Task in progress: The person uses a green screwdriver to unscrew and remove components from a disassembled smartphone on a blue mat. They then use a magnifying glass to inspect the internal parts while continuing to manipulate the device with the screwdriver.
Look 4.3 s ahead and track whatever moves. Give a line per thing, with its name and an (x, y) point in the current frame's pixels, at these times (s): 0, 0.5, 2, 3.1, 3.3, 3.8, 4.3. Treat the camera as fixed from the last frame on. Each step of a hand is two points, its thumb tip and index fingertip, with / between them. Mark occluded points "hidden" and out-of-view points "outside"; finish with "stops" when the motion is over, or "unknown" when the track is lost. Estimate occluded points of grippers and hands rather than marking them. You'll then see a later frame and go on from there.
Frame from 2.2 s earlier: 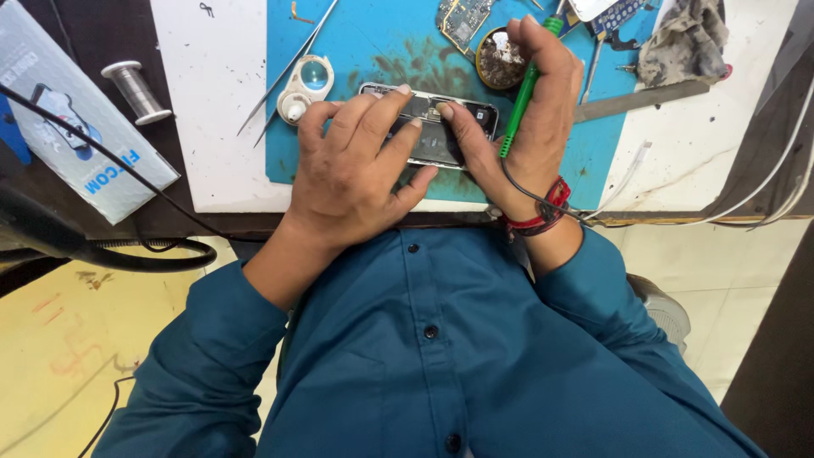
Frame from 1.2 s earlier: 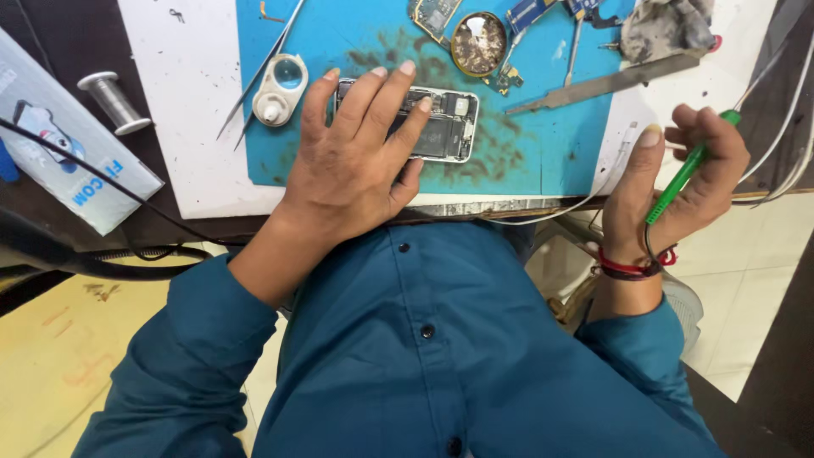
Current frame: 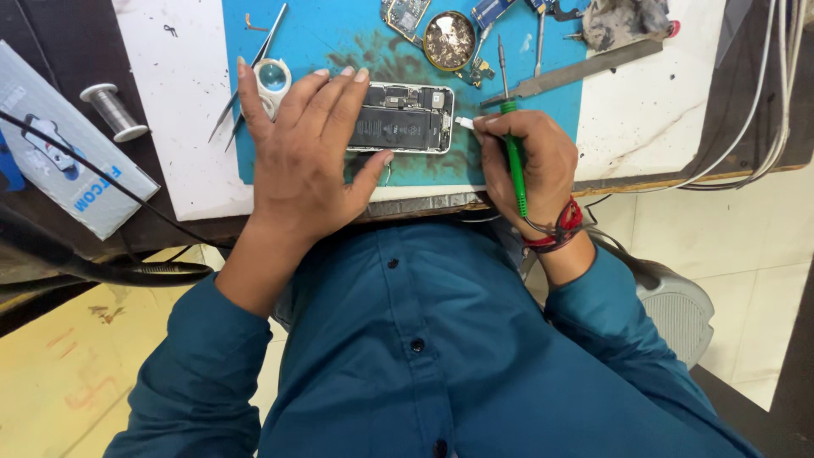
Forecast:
green-handled soldering iron: (513, 144) (512, 142) (532, 125) (526, 125) (544, 122) (539, 129) (537, 126)
white charging cable: (473, 126) (471, 124) (480, 113) (496, 120) (509, 127) stops
opened smartphone: (385, 117) (389, 112) (399, 101) (385, 105) (386, 104) stops
left hand: (384, 155)/(356, 79) (377, 155)/(360, 85) (384, 136)/(355, 96) (378, 144)/(368, 86) (382, 142)/(382, 97) stops
right hand: (483, 127)/(495, 121) (481, 137)/(493, 127) (501, 119)/(517, 112) (488, 122)/(512, 96) (496, 118)/(527, 93) (496, 124)/(524, 98) (494, 124)/(523, 98)

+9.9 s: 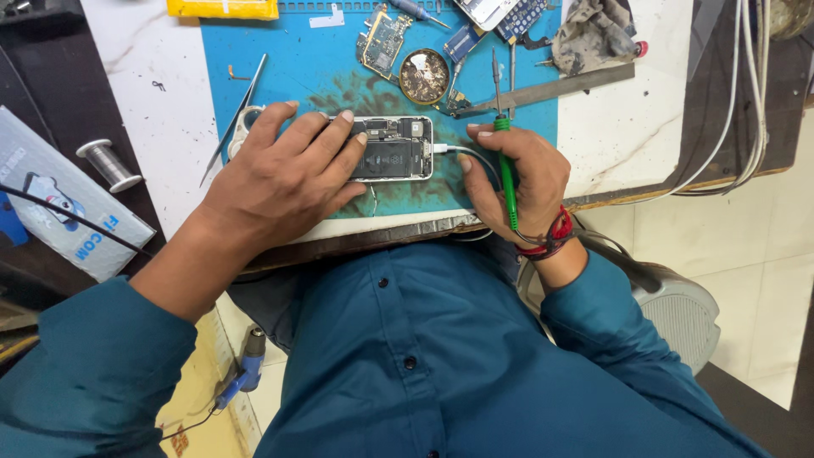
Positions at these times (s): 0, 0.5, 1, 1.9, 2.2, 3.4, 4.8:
green-handled soldering iron: (505, 162) (506, 162) (505, 162) (506, 161) (512, 158) (508, 161) (584, 174)
left hand: (359, 186)/(356, 136) (360, 187)/(357, 136) (360, 188)/(357, 135) (371, 190)/(349, 153) (370, 188)/(356, 158) (369, 183)/(357, 136) (370, 179)/(359, 138)
right hand: (467, 155)/(486, 135) (468, 155)/(486, 135) (468, 155)/(486, 135) (471, 154)/(487, 137) (484, 155)/(491, 132) (473, 156)/(490, 135) (572, 150)/(587, 144)

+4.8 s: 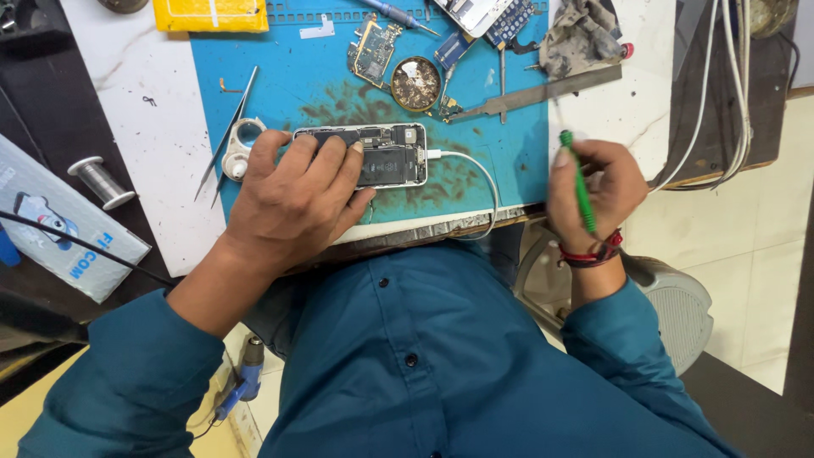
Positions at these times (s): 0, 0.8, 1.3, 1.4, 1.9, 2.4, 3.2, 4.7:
green-handled soldering iron: (577, 176) (574, 184) (584, 185) (583, 186) (577, 191) (562, 193) (593, 184) (590, 177)
flat metal file: (542, 93) (542, 93) (542, 93) (542, 93) (542, 93) (542, 93) (542, 93) (603, 76)
left hand: (365, 188)/(354, 148) (367, 186)/(352, 144) (366, 187)/(353, 145) (368, 189)/(355, 147) (370, 189)/(357, 146) (369, 187)/(357, 146) (367, 189)/(354, 144) (531, 176)/(522, 107)
right hand: (565, 152)/(578, 146) (572, 155)/(580, 155) (577, 154)/(581, 156) (566, 162)/(574, 162) (563, 165)/(573, 161) (567, 167)/(572, 163) (578, 160)/(582, 160) (587, 168)/(594, 156)

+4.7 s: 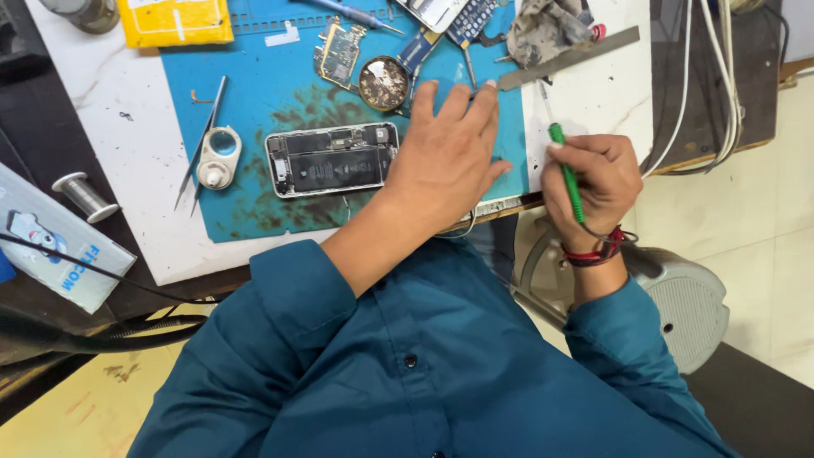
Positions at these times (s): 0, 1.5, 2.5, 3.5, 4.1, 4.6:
green-handled soldering iron: (565, 165) (625, 134) (618, 143) (638, 139) (617, 135) (651, 135)
right hand: (562, 156)/(566, 143) (614, 114)/(602, 138) (621, 116)/(606, 122) (633, 115)/(631, 106) (589, 131)/(589, 132) (637, 113)/(642, 110)

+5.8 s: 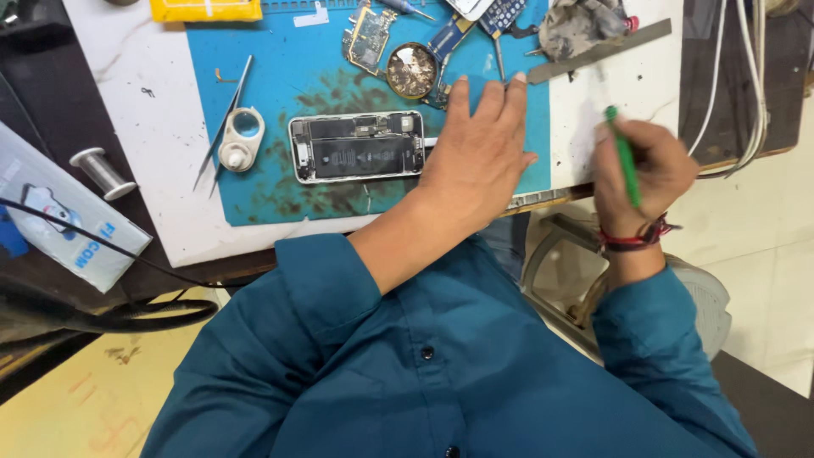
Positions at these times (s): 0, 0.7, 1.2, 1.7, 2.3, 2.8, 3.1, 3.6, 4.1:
green-handled soldering iron: (621, 146) (635, 140) (630, 136) (650, 125) (739, 113) hidden hidden hidden hidden
flat metal file: (590, 55) (585, 52) (579, 55) (582, 51) (581, 56) (572, 50) stops
left hand: (529, 159)/(512, 95) (523, 161)/(503, 107) (524, 156)/(506, 92) (524, 156)/(506, 92) (524, 167)/(520, 95) (332, 190)/(324, 165) (326, 200)/(316, 181) stops
right hand: (610, 125)/(620, 119) (631, 117)/(640, 115) (617, 134)/(618, 119) (630, 113)/(644, 105) (753, 93)/(715, 115) outside outside outside outside

